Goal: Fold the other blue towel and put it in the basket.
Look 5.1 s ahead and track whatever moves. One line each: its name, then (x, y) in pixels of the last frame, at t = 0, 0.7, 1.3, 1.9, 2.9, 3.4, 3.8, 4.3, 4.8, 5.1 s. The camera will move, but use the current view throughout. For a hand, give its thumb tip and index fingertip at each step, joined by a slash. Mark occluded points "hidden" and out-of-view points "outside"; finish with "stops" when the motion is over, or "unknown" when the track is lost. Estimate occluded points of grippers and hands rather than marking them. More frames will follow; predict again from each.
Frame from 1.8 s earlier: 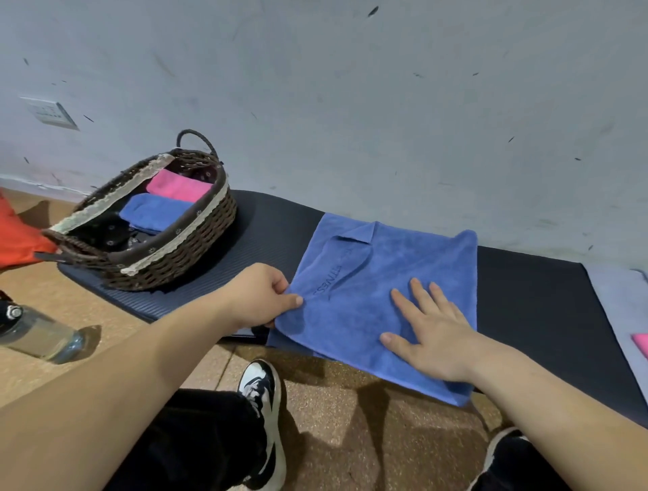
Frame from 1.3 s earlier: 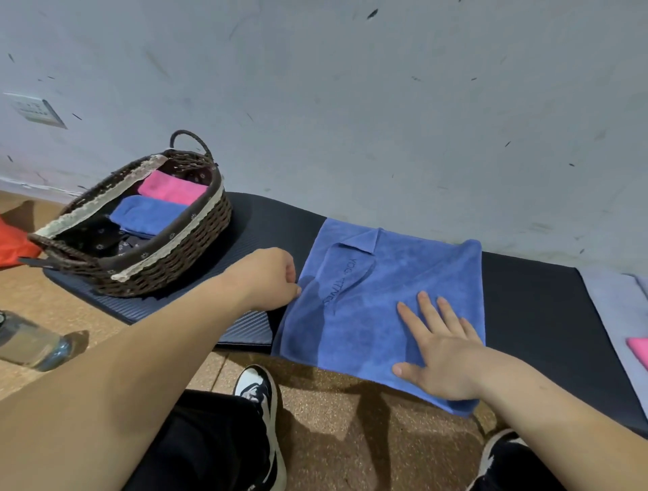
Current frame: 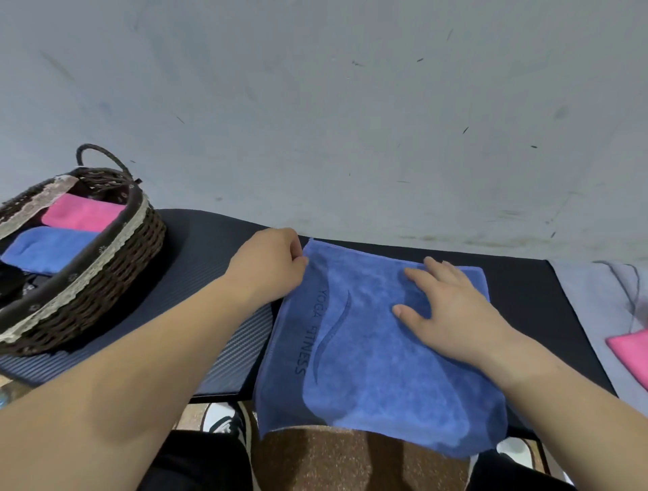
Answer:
blue towel: (377, 342) (391, 333) (390, 329) (384, 315) (384, 338) (376, 344) (375, 321) (363, 321) (357, 321) (351, 319)
left hand: (300, 257)/(296, 261) (368, 294)/(358, 253) (376, 341)/(371, 287) (356, 382)/(347, 345) (276, 368)/(280, 371) (279, 303)/(276, 304) (294, 267)/(293, 267) (309, 284)/(297, 272) (292, 289)/(275, 295) (290, 266)/(280, 280)
right hand: (395, 306)/(404, 269) (420, 318)/(458, 281) (408, 346)/(430, 289) (394, 362)/(414, 310) (501, 405)/(501, 412) (485, 315)/(489, 327) (462, 285)/(463, 290) (404, 303)/(415, 278) (407, 328)/(411, 282) (399, 334)/(403, 286)

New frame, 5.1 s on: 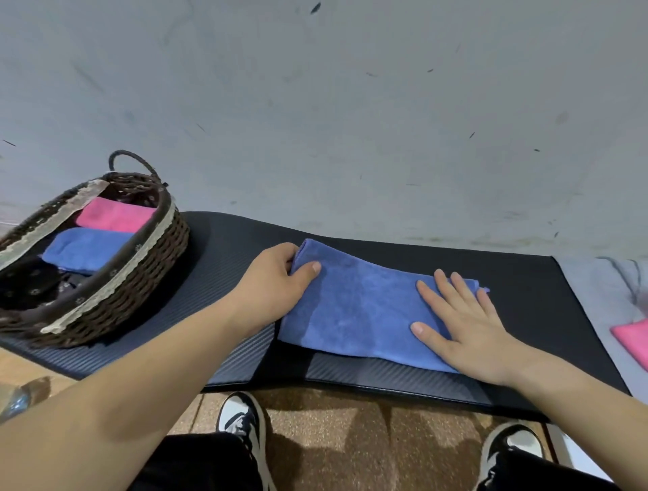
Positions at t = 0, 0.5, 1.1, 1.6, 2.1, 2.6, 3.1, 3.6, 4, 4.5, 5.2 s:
blue towel: (372, 311) (451, 324) (464, 321) (459, 326) (447, 323) (402, 308) (426, 315) (415, 314) (415, 331) (216, 319) outside
left hand: (315, 262)/(305, 275) (439, 275)/(421, 285) (445, 323)/(455, 279) (450, 349)/(449, 299) (418, 313)/(388, 311) (377, 284)/(376, 260) (421, 328)/(423, 292) (421, 331)/(379, 310) (388, 336)/(407, 302) (210, 329)/(206, 283) outside
right hand: (417, 324)/(418, 281) (473, 280)/(474, 310) (472, 291)/(480, 310) (462, 327)/(461, 277) (459, 344)/(460, 285) (418, 352)/(417, 286) (434, 327)/(419, 290) (433, 298)/(425, 279) (418, 344)/(396, 303) (278, 327)/(286, 281) (43, 234)/(83, 220)

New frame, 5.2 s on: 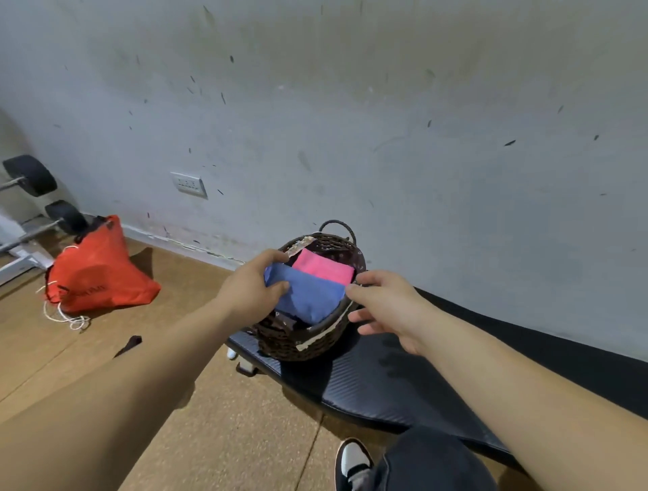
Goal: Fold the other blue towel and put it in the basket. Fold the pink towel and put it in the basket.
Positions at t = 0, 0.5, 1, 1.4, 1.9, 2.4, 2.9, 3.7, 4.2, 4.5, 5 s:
blue towel: (306, 295) (295, 316) (269, 301) (280, 305) stops
left hand: (285, 281)/(287, 260) (270, 299)/(282, 289) (304, 318)/(326, 294) (396, 313)/(406, 299) (605, 404)/(606, 378) outside outside outside (607, 398)/(628, 396) (600, 393)/(598, 389) outside
right hand: (349, 287)/(354, 278) (341, 292)/(345, 284) (358, 297)/(357, 293) (416, 316)/(414, 312) (628, 405)/(629, 383) outside outside outside (645, 354)/(646, 362) outside outside

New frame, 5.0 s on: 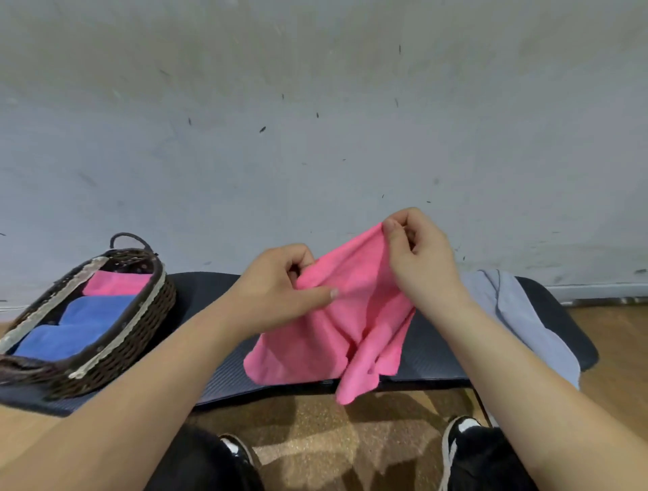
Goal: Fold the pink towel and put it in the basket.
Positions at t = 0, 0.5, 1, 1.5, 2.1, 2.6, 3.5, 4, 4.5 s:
pink towel: (344, 319) (349, 332) (322, 340) (320, 340) (306, 334) (319, 340) (384, 337) (368, 337) (350, 295)
left hand: (335, 295)/(302, 285) (287, 320)/(264, 294) (236, 292)/(235, 293) (246, 289)/(253, 272) (255, 349)/(247, 318) (286, 336)/(280, 300) (419, 264)/(423, 252) (439, 308)/(433, 280) (449, 282)/(447, 283)
right hand: (391, 222)/(387, 236) (420, 221)/(427, 224) (372, 258)/(383, 261) (353, 274)/(358, 270) (291, 342)/(316, 311) (372, 317)/(389, 319) (468, 336)/(470, 324) (472, 331)/(483, 345) (479, 324)/(481, 332)

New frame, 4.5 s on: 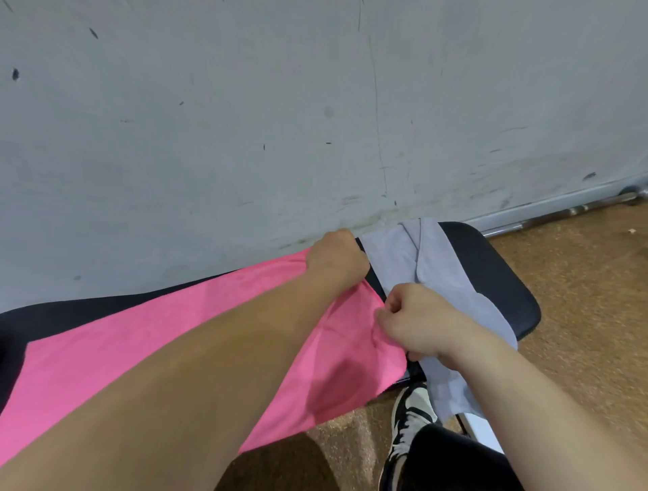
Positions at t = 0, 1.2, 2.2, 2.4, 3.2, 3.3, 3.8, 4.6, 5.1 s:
pink towel: (187, 319) (185, 344) (150, 377) (166, 375) (198, 375) (199, 375) (167, 378) (186, 378) (188, 374)
left hand: (353, 254)/(349, 256) (109, 295)/(110, 302) (63, 392)/(56, 410) (95, 404)/(73, 416) (119, 395)/(90, 410) (115, 397)/(97, 411) (80, 425)/(56, 429) (85, 411)/(77, 415) (63, 362)/(70, 340)
right hand: (383, 312)/(388, 321) (86, 367)/(103, 378) (147, 373)/(161, 339) (171, 402)/(183, 338) (167, 283)/(190, 266) (168, 281)/(181, 280) (133, 253)/(145, 254) (175, 306)/(190, 278) (235, 298)/(253, 294)

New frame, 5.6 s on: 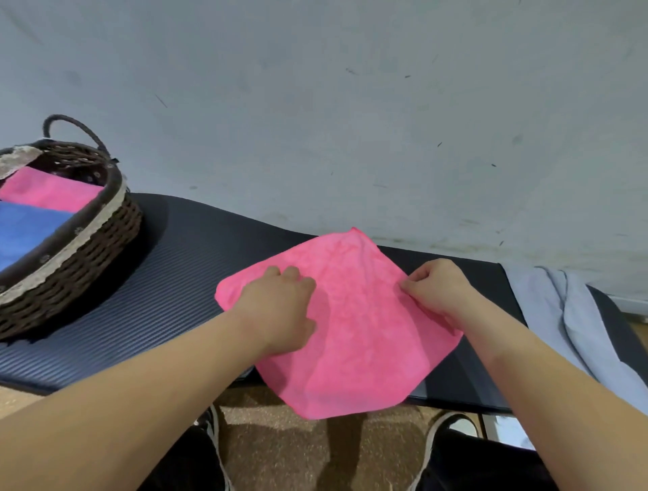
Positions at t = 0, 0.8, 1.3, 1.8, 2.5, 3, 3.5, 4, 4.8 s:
pink towel: (346, 324) (347, 313) (367, 315) (373, 319) (380, 326) (369, 335) (361, 323) (362, 321) (362, 313)
left hand: (311, 322)/(301, 296) (327, 304)/(315, 259) (341, 391)/(353, 326) (314, 381)/(300, 378) (299, 360)/(298, 369) (300, 290)/(297, 292) (293, 275)/(293, 278) (297, 294)/(291, 276) (328, 247)/(320, 249)
right hand: (402, 285)/(407, 295) (381, 336)/(384, 283) (387, 349)/(393, 305) (393, 406)/(385, 346) (471, 379)/(466, 383) (454, 308)/(453, 309) (434, 283)/(433, 288) (427, 284)/(429, 268) (397, 295)/(395, 275)

